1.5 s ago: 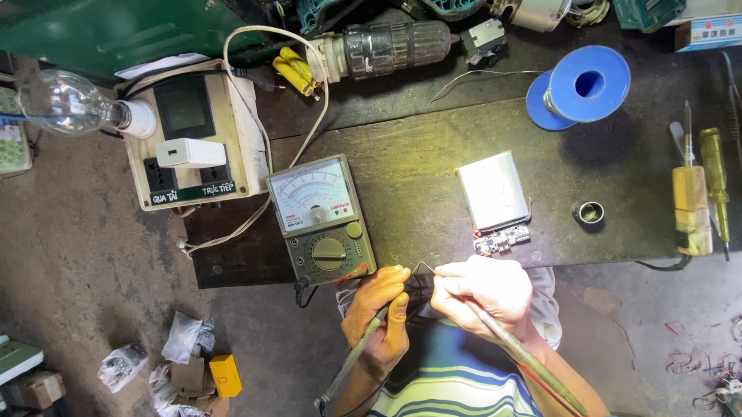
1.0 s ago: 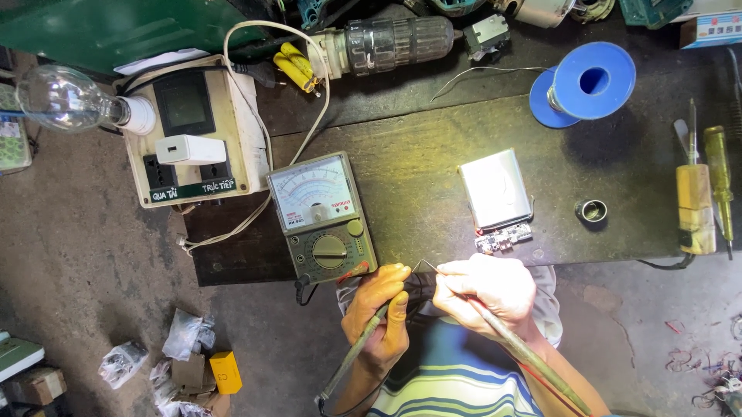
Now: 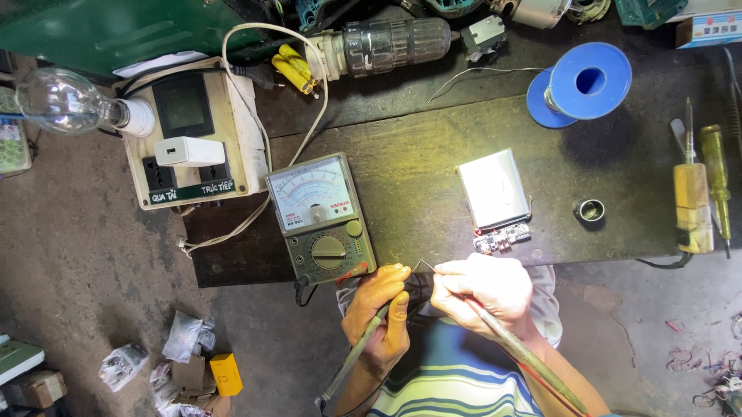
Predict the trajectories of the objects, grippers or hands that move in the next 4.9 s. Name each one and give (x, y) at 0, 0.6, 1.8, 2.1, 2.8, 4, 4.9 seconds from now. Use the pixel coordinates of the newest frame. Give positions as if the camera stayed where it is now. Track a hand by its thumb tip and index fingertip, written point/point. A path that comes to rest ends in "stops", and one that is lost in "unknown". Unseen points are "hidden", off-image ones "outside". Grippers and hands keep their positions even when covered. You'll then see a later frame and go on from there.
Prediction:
black test probe: (364, 336) (366, 336) (366, 335) (366, 335) (366, 334) (366, 334) (319, 356)
red test probe: (501, 331) (502, 331) (502, 330) (502, 330) (502, 330) (502, 329) (487, 321)
left hand: (401, 295)/(402, 284) (400, 295)/(401, 283) (401, 294)/(402, 283) (401, 294)/(402, 283) (401, 294)/(402, 282) (401, 294)/(402, 282) (326, 317)/(329, 312)

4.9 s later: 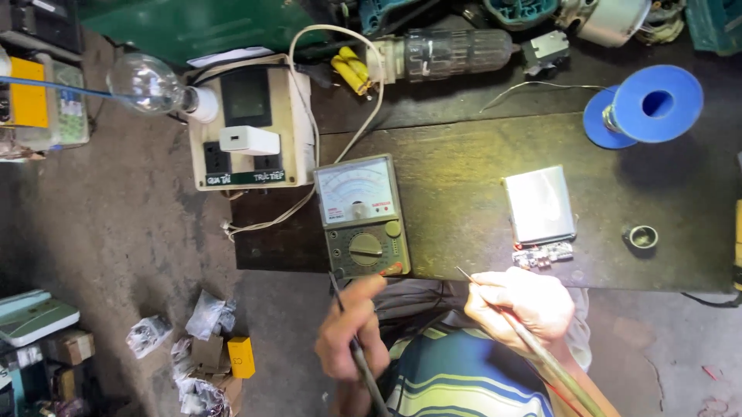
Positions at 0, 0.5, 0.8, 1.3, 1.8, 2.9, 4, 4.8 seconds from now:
black test probe: (356, 347) (344, 302) (345, 301) (412, 355) (422, 353) (423, 347) stops
red test probe: (524, 336) (523, 334) (526, 339) (537, 346) stops
left hand: (366, 311)/(369, 306) (372, 255)/(352, 260) (371, 257)/(350, 257) (431, 332)/(432, 305) (444, 328)/(444, 297) (449, 313)/(449, 296) stops
right hand: (474, 279)/(480, 303) (475, 280)/(482, 308) (474, 278)/(485, 310) (472, 282)/(482, 310) (477, 278)/(489, 313) stops

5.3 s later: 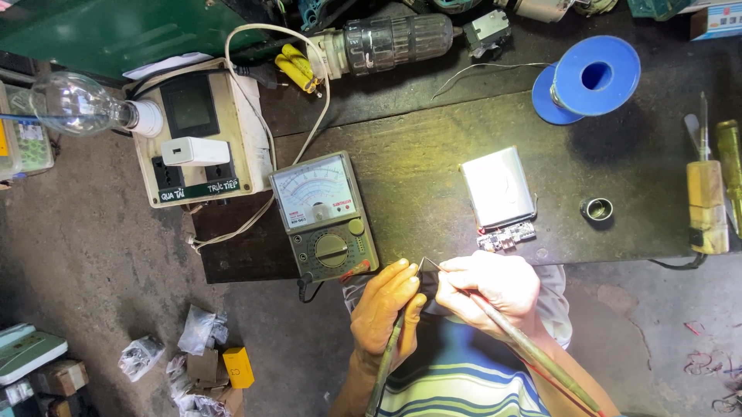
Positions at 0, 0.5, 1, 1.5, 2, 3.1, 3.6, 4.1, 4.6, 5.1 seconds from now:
analog multimeter: (323, 217) (323, 217) (323, 217) (323, 217) (323, 217) (323, 217) (323, 217) (323, 217) (329, 227) (488, 283)
black test probe: (392, 339) (391, 339) (391, 338) (391, 338) (390, 337) (388, 378) (433, 361) hidden hidden hidden
red test probe: (506, 328) (506, 328) (506, 327) (505, 327) (505, 326) (511, 378) (501, 406) (479, 332) (532, 312) hidden
left hand: (415, 297)/(416, 282) (416, 296)/(416, 282) (416, 294)/(414, 282) (416, 294)/(414, 282) (416, 294)/(414, 282) (392, 333)/(389, 322) (425, 338)/(424, 312) (391, 277)/(307, 263) (370, 281)/(317, 261) (473, 312)/(465, 273)
right hand: (440, 268)/(455, 296) (441, 266)/(456, 296) (439, 266)/(456, 297) (443, 264)/(458, 298) (439, 265)/(457, 297) (471, 334)/(448, 315) (442, 379)/(445, 368) (476, 323)/(476, 313) (518, 259)/(522, 255) (510, 213)/(517, 218)

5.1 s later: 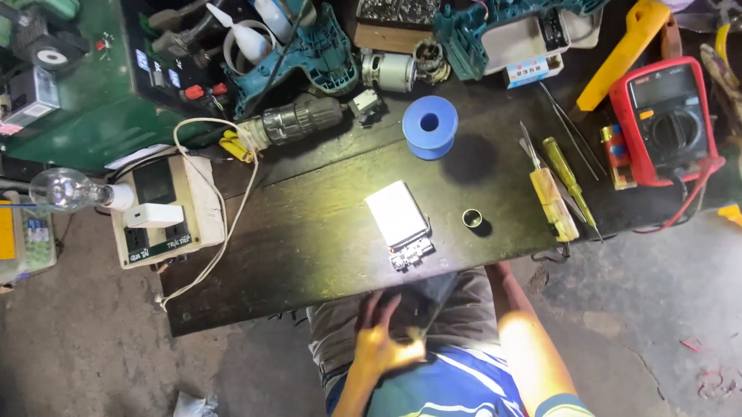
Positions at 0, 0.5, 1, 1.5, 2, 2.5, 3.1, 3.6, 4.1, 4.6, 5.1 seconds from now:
small black magnifying loupe: (472, 219) (472, 219) (472, 219) (471, 215) (387, 269) (423, 271) (420, 263) stops
left hand: (412, 335)/(396, 298) (441, 286)/(425, 267) (391, 288)/(377, 274) (481, 225)/(467, 205) (388, 275)/(373, 255) (417, 262)/(409, 250) (412, 239)/(408, 262) (401, 235)/(403, 266) stops
right hand: (445, 244)/(451, 247) (454, 247)/(458, 244) (476, 265)/(480, 256) (538, 279)/(533, 279) (493, 259)/(496, 255) (462, 222)/(462, 234) (472, 235)/(477, 235) (490, 233)/(477, 237) (497, 237)/(480, 241) (465, 242)/(478, 243) (440, 245)/(468, 240)

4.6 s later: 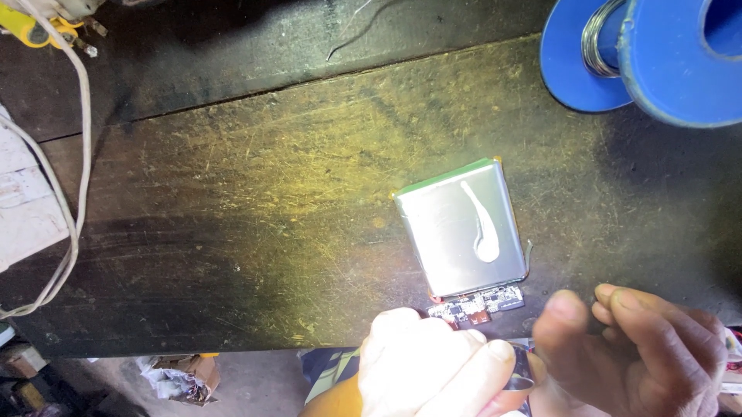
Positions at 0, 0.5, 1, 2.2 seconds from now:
small black magnifying loupe: (518, 368) (514, 369) (498, 376) (505, 383)
left hand: (524, 376)/(488, 368) (514, 378)/(492, 371) (502, 343)/(470, 377) (498, 352)/(467, 381)
right hand: (577, 283)/(621, 311) (532, 287)/(608, 308) (515, 291)/(615, 307) (515, 299)/(618, 312)

